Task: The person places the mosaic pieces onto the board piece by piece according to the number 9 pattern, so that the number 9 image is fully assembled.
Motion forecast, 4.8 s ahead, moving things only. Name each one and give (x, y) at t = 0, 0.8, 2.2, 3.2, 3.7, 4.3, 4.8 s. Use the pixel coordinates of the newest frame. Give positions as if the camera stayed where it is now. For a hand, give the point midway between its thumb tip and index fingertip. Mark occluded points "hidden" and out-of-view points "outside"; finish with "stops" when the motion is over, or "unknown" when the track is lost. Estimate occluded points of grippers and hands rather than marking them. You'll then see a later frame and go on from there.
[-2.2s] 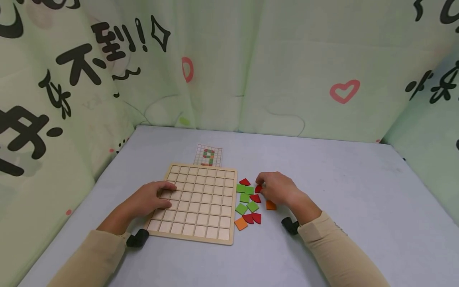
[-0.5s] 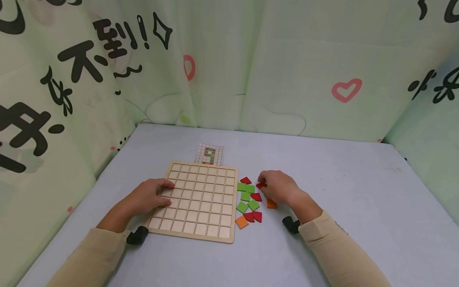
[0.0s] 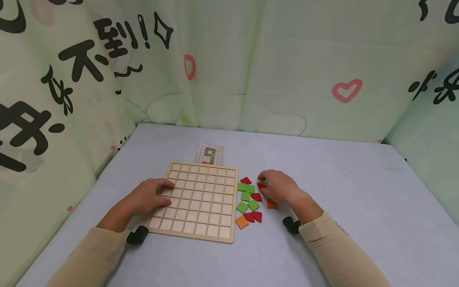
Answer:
red quarter-circle mosaic piece: (262, 186) (262, 185) (248, 176) (231, 174) (224, 172) (220, 174) (215, 175)
right hand: (265, 185) (263, 184) (250, 175) (232, 173) (225, 172) (222, 174) (219, 175)

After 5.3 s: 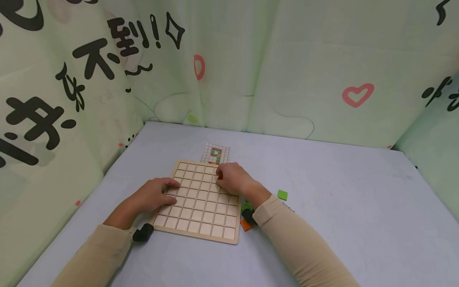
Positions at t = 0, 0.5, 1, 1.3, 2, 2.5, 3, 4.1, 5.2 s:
right hand: (224, 177) (224, 177) (224, 177) (224, 176) (223, 176) (223, 178) (223, 178) (224, 180) (243, 175)

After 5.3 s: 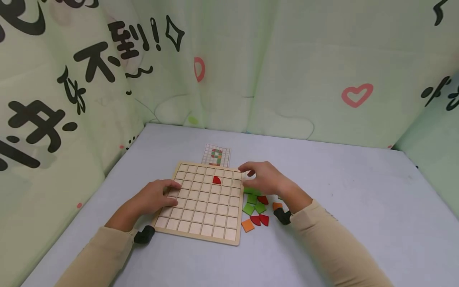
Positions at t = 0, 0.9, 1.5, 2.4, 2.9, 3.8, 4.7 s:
green square mosaic piece: (255, 192) (255, 192) (256, 190) (258, 190) (259, 189) (246, 183) (232, 180)
right hand: (246, 175) (260, 186) (262, 188) (265, 188) (265, 188) (253, 181) (238, 178)

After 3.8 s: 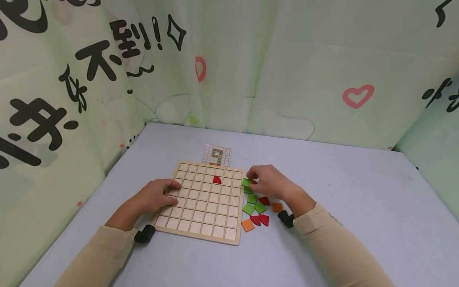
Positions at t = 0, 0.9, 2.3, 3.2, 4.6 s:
green square mosaic piece: (247, 183) (232, 180) (217, 177) (213, 177) (210, 178)
right hand: (253, 181) (239, 178) (224, 175) (220, 174) (219, 177)

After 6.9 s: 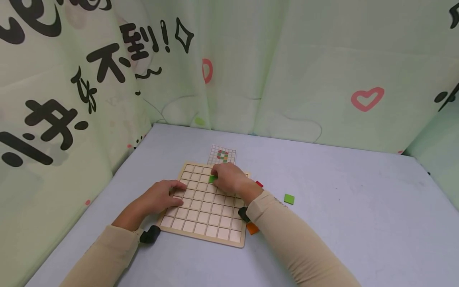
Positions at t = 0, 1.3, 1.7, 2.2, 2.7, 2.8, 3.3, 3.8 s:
right hand: (219, 178) (228, 170) (234, 167) (242, 170) (249, 176) (251, 176) (257, 178) (260, 180)

